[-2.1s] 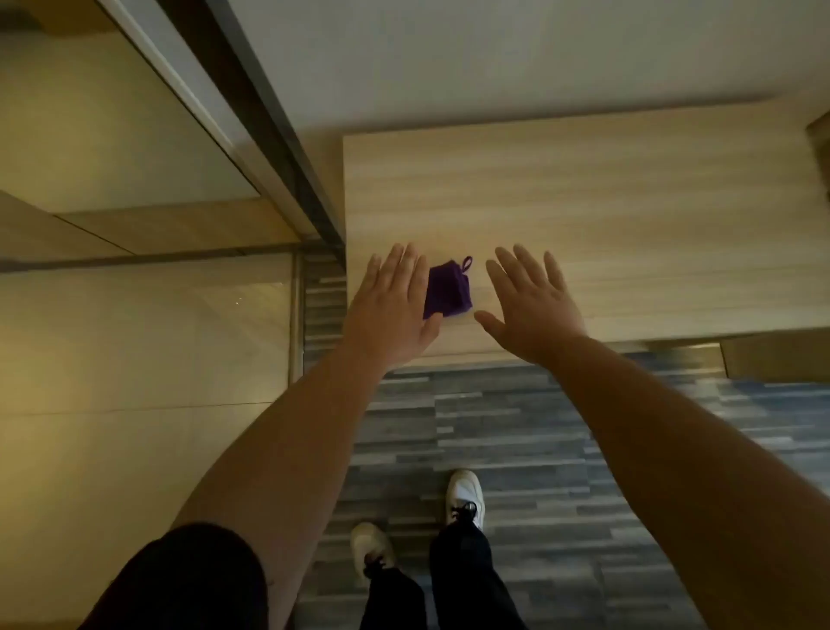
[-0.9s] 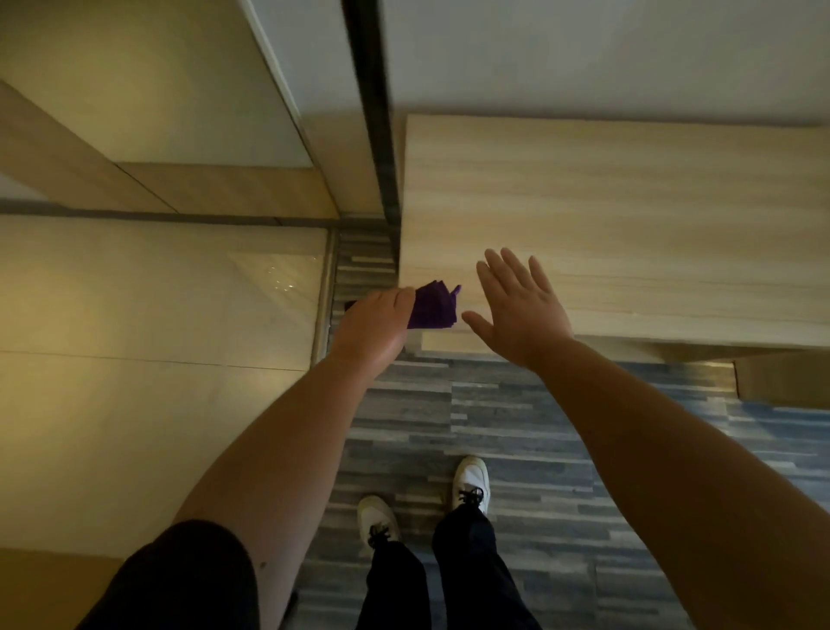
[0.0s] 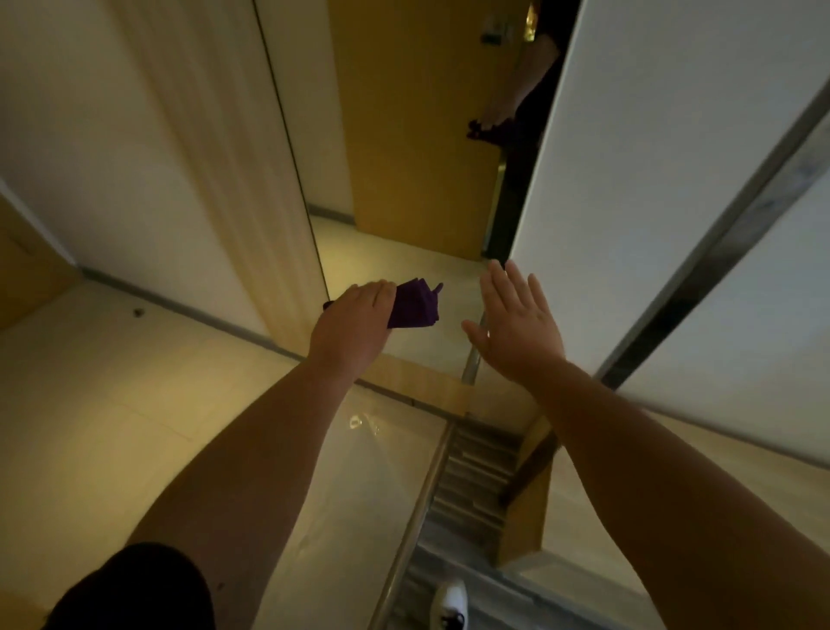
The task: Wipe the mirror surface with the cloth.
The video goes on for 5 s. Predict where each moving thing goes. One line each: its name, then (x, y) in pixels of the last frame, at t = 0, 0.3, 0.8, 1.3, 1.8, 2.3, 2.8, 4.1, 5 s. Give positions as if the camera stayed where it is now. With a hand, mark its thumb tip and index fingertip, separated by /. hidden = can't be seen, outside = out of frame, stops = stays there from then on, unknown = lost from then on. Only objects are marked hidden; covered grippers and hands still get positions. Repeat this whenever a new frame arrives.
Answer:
purple cloth: (392, 305) (378, 176) outside outside outside outside (324, 95) (386, 86) outside
left hand: (388, 322)/(388, 288) (369, 199)/(370, 165) (340, 19)/outside outside outside outside (334, 120)/(340, 79) (388, 125)/(395, 65) outside
right hand: (465, 315)/(487, 265) (442, 178)/(465, 131) outside outside outside outside outside outside outside

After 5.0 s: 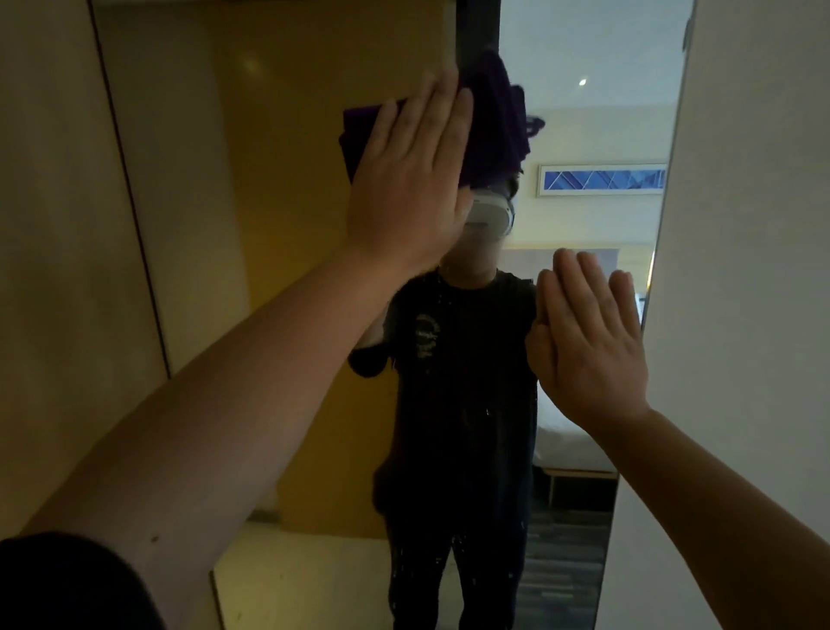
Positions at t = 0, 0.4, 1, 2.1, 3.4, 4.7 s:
purple cloth: (438, 132) (428, 477) (465, 105) (536, 482) (254, 603) (279, 628)
left hand: (466, 177)/(454, 92) (431, 514)/(442, 454) (475, 135)/(465, 56) (552, 509)/(563, 458) (246, 625)/(255, 576) outside/(292, 615)
right hand: (542, 315)/(552, 269) (551, 309)/(559, 272) (568, 330)/(574, 281) (662, 338)/(712, 285) (391, 613)/(405, 558) (396, 600)/(411, 559)

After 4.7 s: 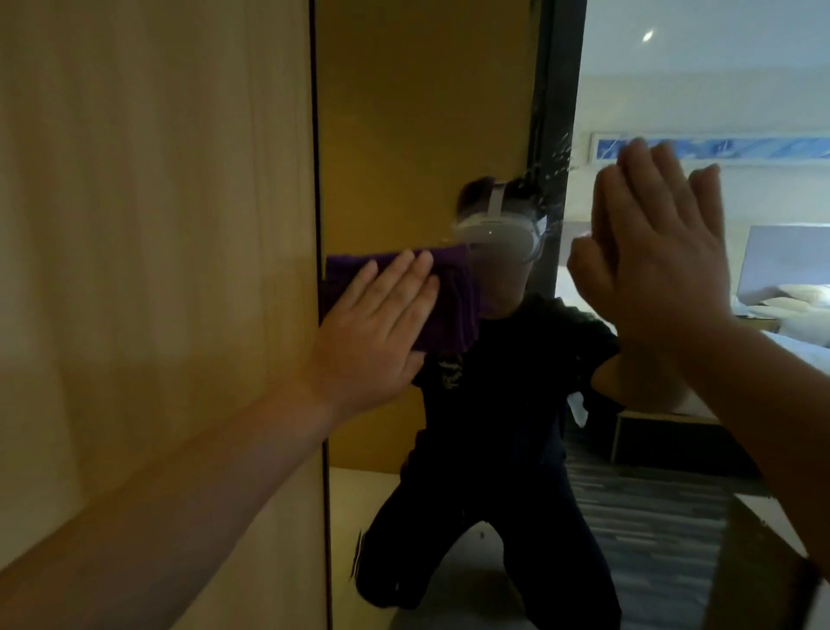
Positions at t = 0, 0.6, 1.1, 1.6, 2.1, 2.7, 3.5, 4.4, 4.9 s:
purple cloth: (402, 299) (392, 491) (542, 57) (527, 447) (566, 222) (663, 148) (599, 448) outside (702, 579)
left hand: (426, 333)/(426, 269) (402, 500)/(408, 456) (560, 55)/outside (535, 482)/(555, 421) (556, 176)/(552, 199) (688, 199)/(708, 111) (600, 462)/(634, 415) outside (715, 624)/(748, 568)
right hand: (590, 231)/(619, 163) (579, 339)/(609, 280) (733, 254)/(781, 181) (725, 282)/(775, 218) (699, 331)/(739, 272) (747, 330)/(763, 277) (811, 416)/outside outside outside

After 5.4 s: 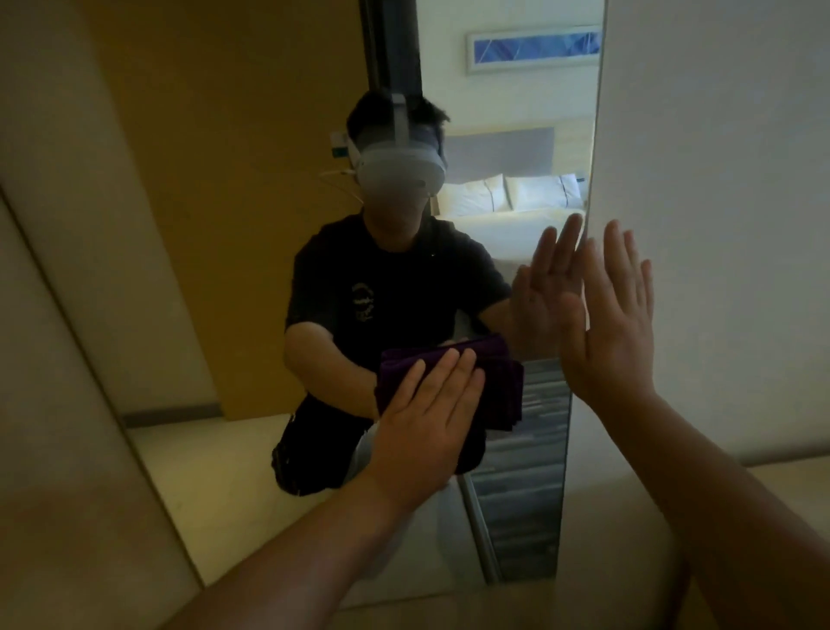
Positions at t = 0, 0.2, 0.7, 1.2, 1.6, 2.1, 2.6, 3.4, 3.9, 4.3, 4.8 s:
purple cloth: (450, 387) (395, 366) (176, 394) (163, 319) (237, 389) (273, 598) (64, 334) (237, 604) (202, 482) (307, 370) (333, 588)
left hand: (458, 403)/(473, 362) (387, 401)/(384, 353) (142, 412)/(135, 358) (114, 304)/(100, 262) (251, 382)/(231, 343) (283, 604)/(291, 560) (0, 344)/outside outside/(256, 597) (168, 465)/(190, 480) (320, 399)/(332, 368) (329, 622)/(356, 585)
right hand: (573, 287)/(593, 234) (500, 340)/(517, 284) (425, 358)/(447, 304) (360, 382)/(363, 334) (359, 382)/(362, 336) (361, 382)/(362, 337) (362, 387)/(360, 335) (363, 383)/(361, 338) (375, 384)/(377, 331) (406, 369)/(414, 320) (419, 388)/(421, 345)

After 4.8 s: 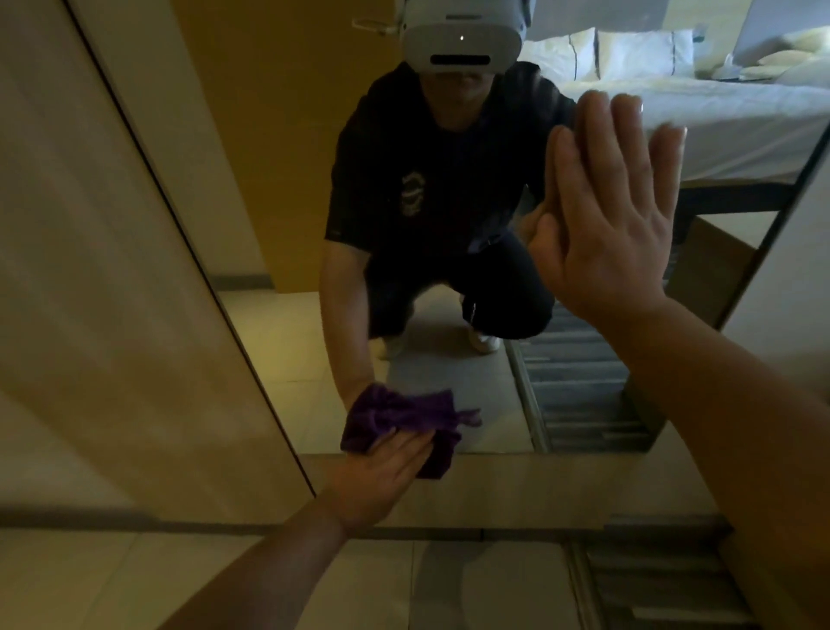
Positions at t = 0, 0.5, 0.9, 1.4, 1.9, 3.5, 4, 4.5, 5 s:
purple cloth: (405, 433) (393, 294) (526, 118) (480, 430) (611, 209) (497, 461) outside outside (574, 249)
left hand: (400, 461)/(429, 433) (364, 285)/(361, 237) (542, 157)/(572, 107) (483, 459)/(513, 427) (580, 192)/(574, 119) (494, 438)/(535, 396) unknown
right hand: (555, 196)/(578, 121) (567, 198)/(577, 121) (649, 178)/(701, 92) (656, 170)/(701, 93) (712, 220)/(742, 153) (593, 327)/(603, 267) outside outside outside

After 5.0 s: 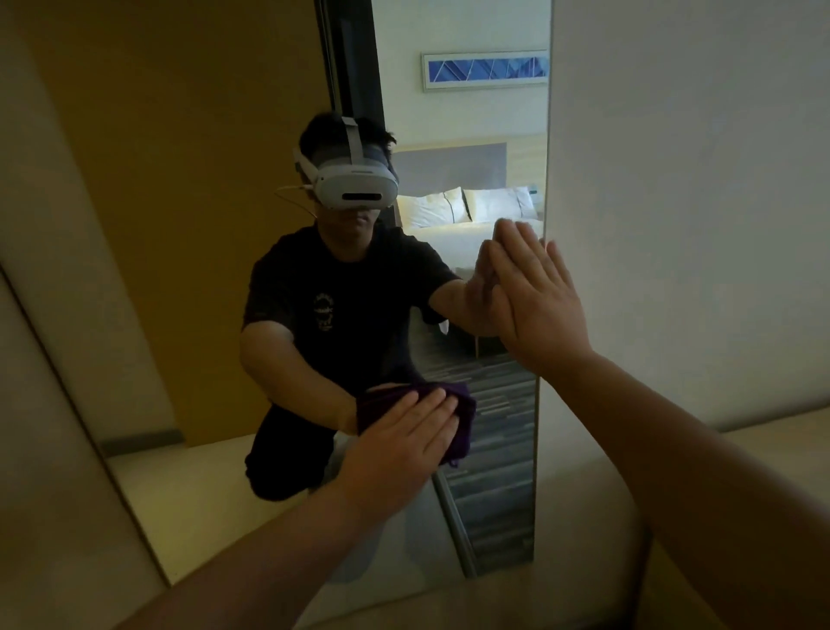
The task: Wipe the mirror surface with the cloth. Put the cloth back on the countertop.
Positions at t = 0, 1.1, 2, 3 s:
purple cloth: (419, 422) (773, 439) outside outside
left hand: (429, 445)/(447, 418) (797, 353)/outside outside outside
right hand: (493, 282)/(491, 242) outside outside outside

